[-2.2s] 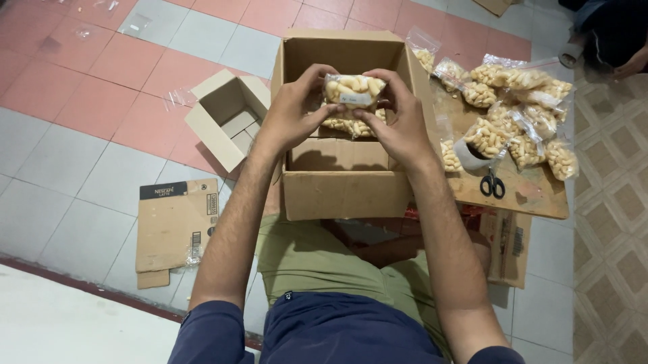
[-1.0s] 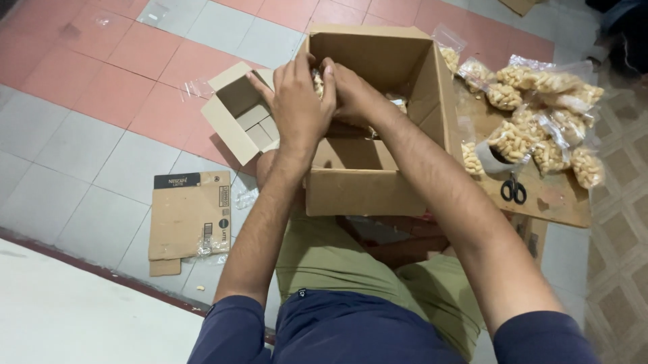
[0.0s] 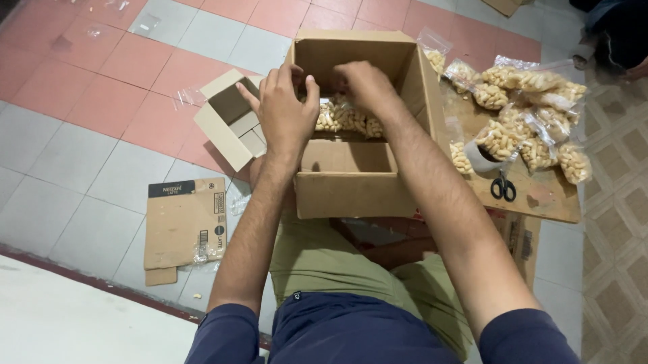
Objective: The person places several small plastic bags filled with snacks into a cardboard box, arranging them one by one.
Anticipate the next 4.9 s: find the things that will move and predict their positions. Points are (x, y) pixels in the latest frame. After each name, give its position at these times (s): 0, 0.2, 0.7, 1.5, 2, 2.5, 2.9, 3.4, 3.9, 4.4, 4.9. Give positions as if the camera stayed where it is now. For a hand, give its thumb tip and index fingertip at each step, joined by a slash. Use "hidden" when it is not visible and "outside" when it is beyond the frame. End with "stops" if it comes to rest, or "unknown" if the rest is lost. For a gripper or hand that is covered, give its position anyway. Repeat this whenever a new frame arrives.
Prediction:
right hand: (344, 95)/(332, 80) (366, 113)/(350, 101) (388, 104)/(377, 103) (372, 118)/(373, 91) (375, 109)/(372, 87) (385, 115)/(373, 85) (382, 102)/(373, 85) (368, 107)/(355, 91) (346, 127)/(342, 128) (340, 163)/(331, 158) (361, 124)/(354, 126)

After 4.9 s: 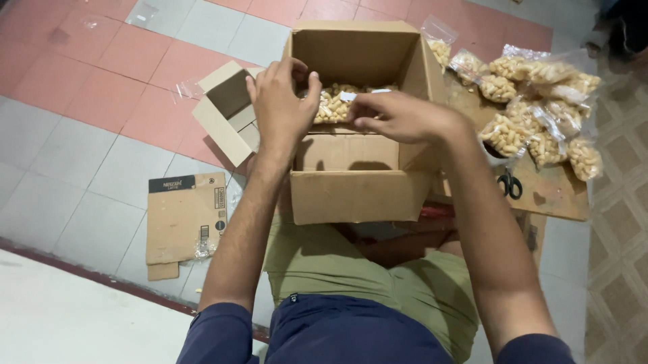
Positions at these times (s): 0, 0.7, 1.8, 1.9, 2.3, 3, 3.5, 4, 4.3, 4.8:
clear bag of yellow snacks: (502, 134) (503, 134) (374, 108) (366, 119) (365, 114) (363, 123) (367, 114) (370, 104) stops
left hand: (313, 75)/(304, 67) (314, 76)/(309, 70) (354, 99)/(357, 98) (361, 104)/(367, 102) (361, 110)/(362, 86) (339, 109)/(355, 100) (335, 114)/(355, 117) (364, 133)/(353, 70) (364, 132)/(370, 78) (351, 122)/(366, 78)
right hand: (355, 125)/(349, 126) (494, 152)/(514, 132) (380, 112)/(400, 72) (374, 116)/(383, 85) (385, 106)/(386, 96) (397, 119)/(387, 115) (404, 108)/(388, 108) (371, 127)/(392, 99) (377, 125)/(398, 96) (372, 124)/(387, 96)

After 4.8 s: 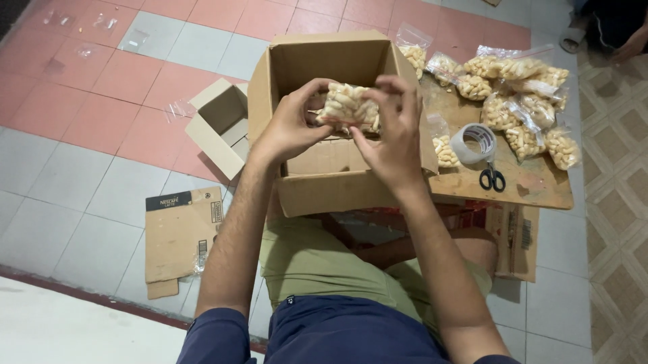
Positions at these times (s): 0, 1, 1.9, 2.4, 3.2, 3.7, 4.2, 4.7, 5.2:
clear bag of yellow snacks: (349, 108) (348, 101) (359, 104) (355, 106) (350, 104) (354, 109) (365, 139) stops
left hand: (332, 125)/(343, 83) (349, 127)/(348, 96) (342, 117)/(336, 90) (349, 132)/(344, 97) (338, 123)/(338, 94) (333, 125)/(338, 98) (326, 97)/(326, 80) (326, 96)/(329, 84) (326, 98)/(332, 89)
right hand: (353, 126)/(363, 98) (353, 120)/(361, 95) (354, 119)/(373, 80) (353, 118)/(357, 108) (348, 125)/(355, 95) (347, 130)/(355, 89) (375, 139)/(356, 130) (370, 123)/(356, 113) (376, 130)/(370, 127)

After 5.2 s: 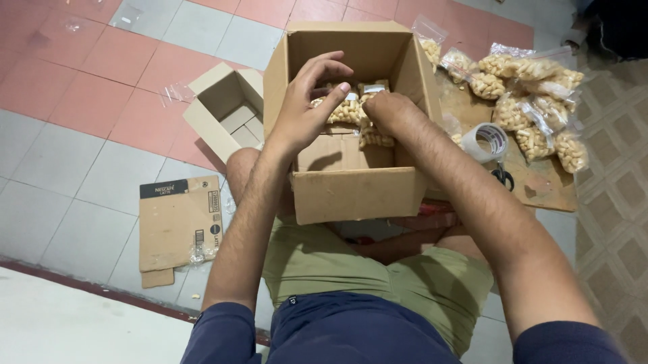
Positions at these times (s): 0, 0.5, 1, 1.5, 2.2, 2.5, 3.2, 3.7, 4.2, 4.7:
clear bag of yellow snacks: (456, 140) (456, 140) (456, 140) (456, 140) (492, 104) (416, 81) (367, 97) (366, 101) (371, 105) (373, 98)
left hand: (345, 86)/(350, 78) (346, 84)/(350, 76) (344, 80)/(348, 75) (344, 78)/(349, 74) (344, 83)/(349, 74) (354, 98)/(355, 76) (355, 100)/(350, 82) (350, 96)/(347, 84) (353, 100)/(352, 92) (354, 97)/(348, 82)
right hand: (384, 122)/(377, 119) (381, 131)/(373, 122) (492, 134)/(488, 125) (471, 143)/(472, 128) (491, 123)/(511, 105) (422, 93)/(423, 74) (376, 94)/(378, 94) (369, 106)/(374, 86) (383, 102)/(379, 96) (393, 92)/(384, 85)

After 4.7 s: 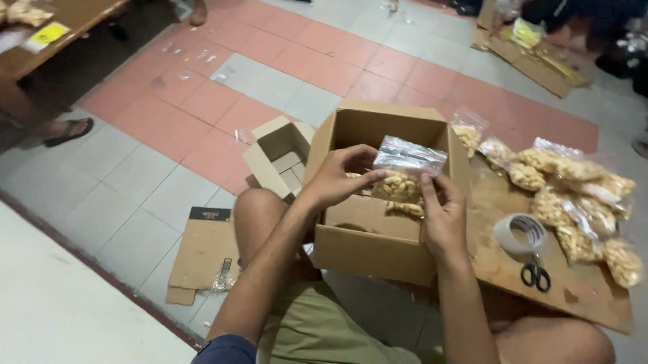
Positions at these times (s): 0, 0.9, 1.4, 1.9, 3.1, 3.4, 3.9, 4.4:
clear bag of yellow snacks: (403, 177) (401, 184) (396, 181) (397, 191) (396, 190) (402, 186) (399, 181) (400, 177)
left hand: (386, 174)/(383, 160) (394, 184)/(393, 168) (389, 175)/(391, 162) (378, 170)/(379, 157) (374, 174)/(388, 171) (391, 207)/(398, 161) (382, 191)/(395, 170) (377, 188)/(391, 161)
right hand: (421, 176)/(414, 168) (408, 184)/(406, 175) (403, 187)/(406, 170) (418, 177)/(412, 168) (386, 203)/(410, 173) (389, 195)/(406, 170) (387, 195)/(420, 156) (385, 198)/(416, 156)

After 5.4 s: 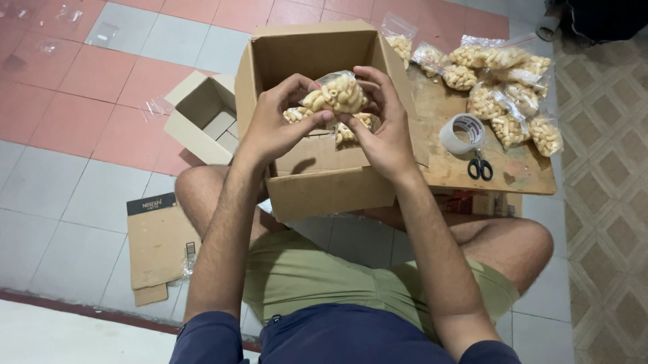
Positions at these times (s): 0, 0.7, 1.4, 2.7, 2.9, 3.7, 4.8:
clear bag of yellow snacks: (337, 95) (328, 86) (318, 122) (315, 130) (314, 131) (310, 135) (323, 140)
left hand: (335, 115)/(321, 98) (332, 110)/(319, 94) (307, 83)/(300, 59) (311, 87)/(313, 78) (309, 86)/(311, 78) (267, 72)/(299, 69) (291, 69)/(303, 69)
right hand: (336, 114)/(355, 71) (327, 122)/(339, 85) (328, 140)/(310, 104) (312, 143)/(317, 124) (307, 143)/(302, 113) (307, 148)/(301, 149) (334, 156)/(325, 134)

